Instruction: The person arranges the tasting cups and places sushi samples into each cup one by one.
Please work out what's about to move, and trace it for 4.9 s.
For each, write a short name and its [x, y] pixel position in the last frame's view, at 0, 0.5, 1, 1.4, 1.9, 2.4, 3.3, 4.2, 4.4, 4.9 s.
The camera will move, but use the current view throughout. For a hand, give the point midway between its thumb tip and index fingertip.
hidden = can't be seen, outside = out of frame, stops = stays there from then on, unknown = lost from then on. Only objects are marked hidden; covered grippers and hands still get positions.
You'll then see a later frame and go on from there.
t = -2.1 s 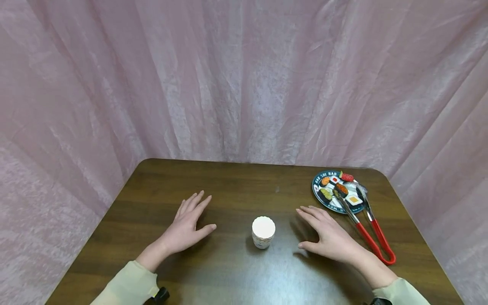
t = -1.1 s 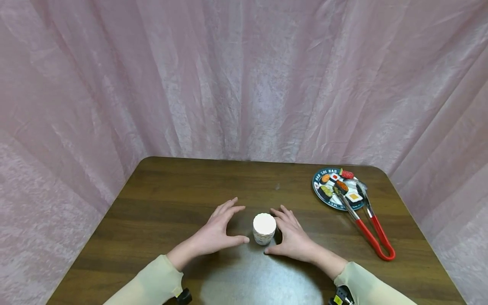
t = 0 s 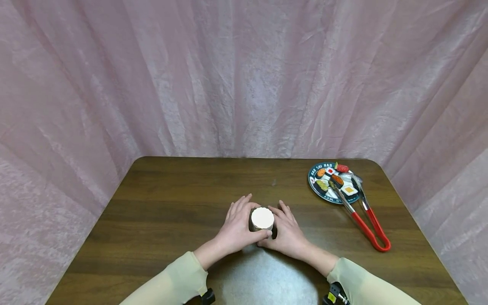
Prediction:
white patterned paper cup: [262, 220] [262, 221] [263, 219] [258, 211] [229, 198] [193, 183] [186, 173] [195, 173] stops
left hand: [263, 220] [263, 219] [263, 219] [258, 210] [232, 197] [195, 182] [186, 171] [195, 171] [196, 170] [189, 164]

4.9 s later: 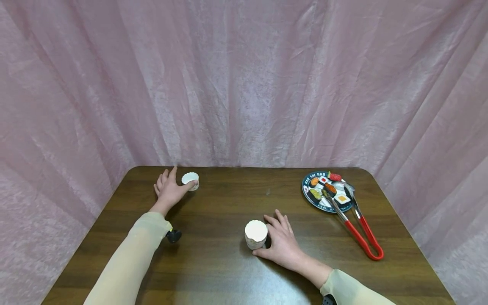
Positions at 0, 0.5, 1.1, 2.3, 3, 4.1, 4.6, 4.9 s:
green patterned paper cup: [256, 233] [256, 233] [256, 233] [256, 233] [256, 233] [256, 232] [255, 226] [252, 222]
left hand: [184, 173] [178, 171] [186, 172] [243, 217] [257, 230] [257, 231] [255, 226] [253, 221]

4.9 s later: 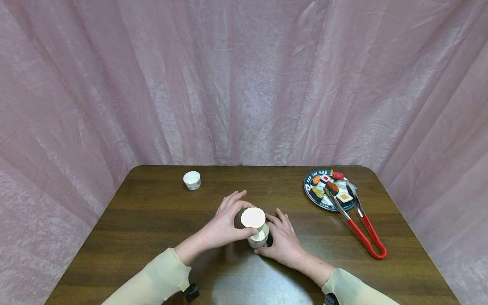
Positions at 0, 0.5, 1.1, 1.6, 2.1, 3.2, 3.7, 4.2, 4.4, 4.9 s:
green patterned paper cup: [253, 221] [241, 209] [228, 196] [219, 182] [216, 179] stops
left hand: [254, 220] [241, 208] [228, 195] [219, 181] [215, 178] [211, 176] [212, 169] unknown

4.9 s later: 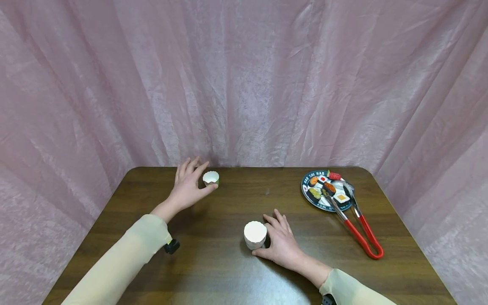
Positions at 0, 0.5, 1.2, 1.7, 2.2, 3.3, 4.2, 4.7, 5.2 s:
orange patterned paper cup: [255, 234] [255, 234] [255, 234] [255, 234] [255, 234] [255, 233] [256, 233] [254, 225] [248, 212]
left hand: [211, 174] [223, 184] [240, 206] [250, 228] [256, 231] [256, 229] [256, 230] [255, 224] [249, 211]

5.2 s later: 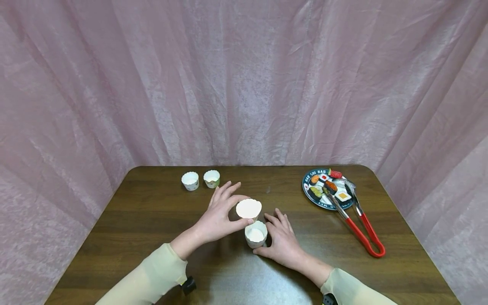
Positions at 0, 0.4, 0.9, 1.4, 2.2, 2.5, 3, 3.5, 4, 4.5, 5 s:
orange patterned paper cup: [249, 211] [243, 198] [236, 182] stops
left hand: [249, 210] [243, 196] [235, 180] [234, 179] [233, 180] [233, 178] [231, 177] [229, 172] [226, 169] [228, 170] [236, 184]

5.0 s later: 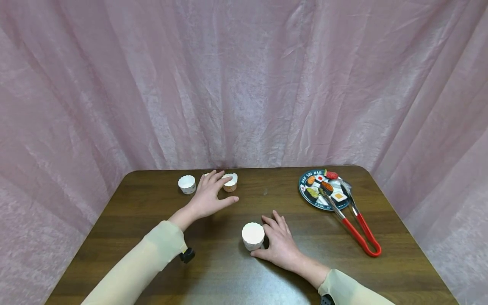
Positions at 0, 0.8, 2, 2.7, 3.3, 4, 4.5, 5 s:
left hand: [233, 186] [241, 209] [252, 232] stops

